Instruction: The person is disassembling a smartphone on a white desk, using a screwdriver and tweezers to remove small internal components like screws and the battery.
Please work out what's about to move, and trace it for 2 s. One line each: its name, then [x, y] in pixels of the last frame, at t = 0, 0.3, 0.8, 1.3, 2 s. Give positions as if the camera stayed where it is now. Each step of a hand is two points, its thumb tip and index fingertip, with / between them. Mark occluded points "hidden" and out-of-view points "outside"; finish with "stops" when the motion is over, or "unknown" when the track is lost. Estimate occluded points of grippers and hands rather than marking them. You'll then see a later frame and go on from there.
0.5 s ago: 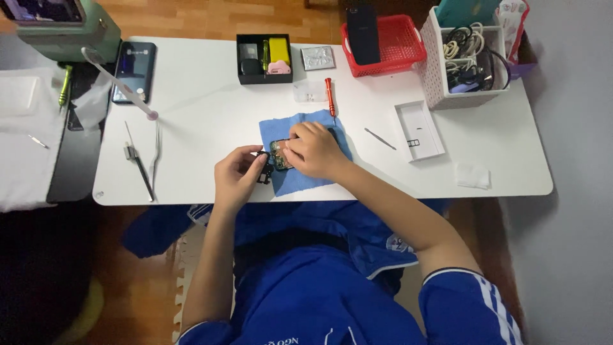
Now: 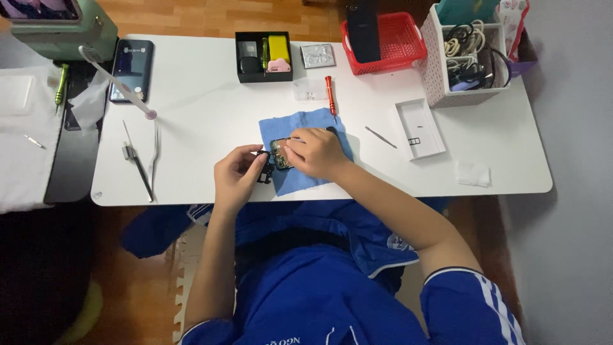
right hand: [286, 146]/[289, 146] [286, 146]/[289, 147] [282, 149]/[292, 151] [289, 141]/[293, 150] [293, 133]/[285, 133]

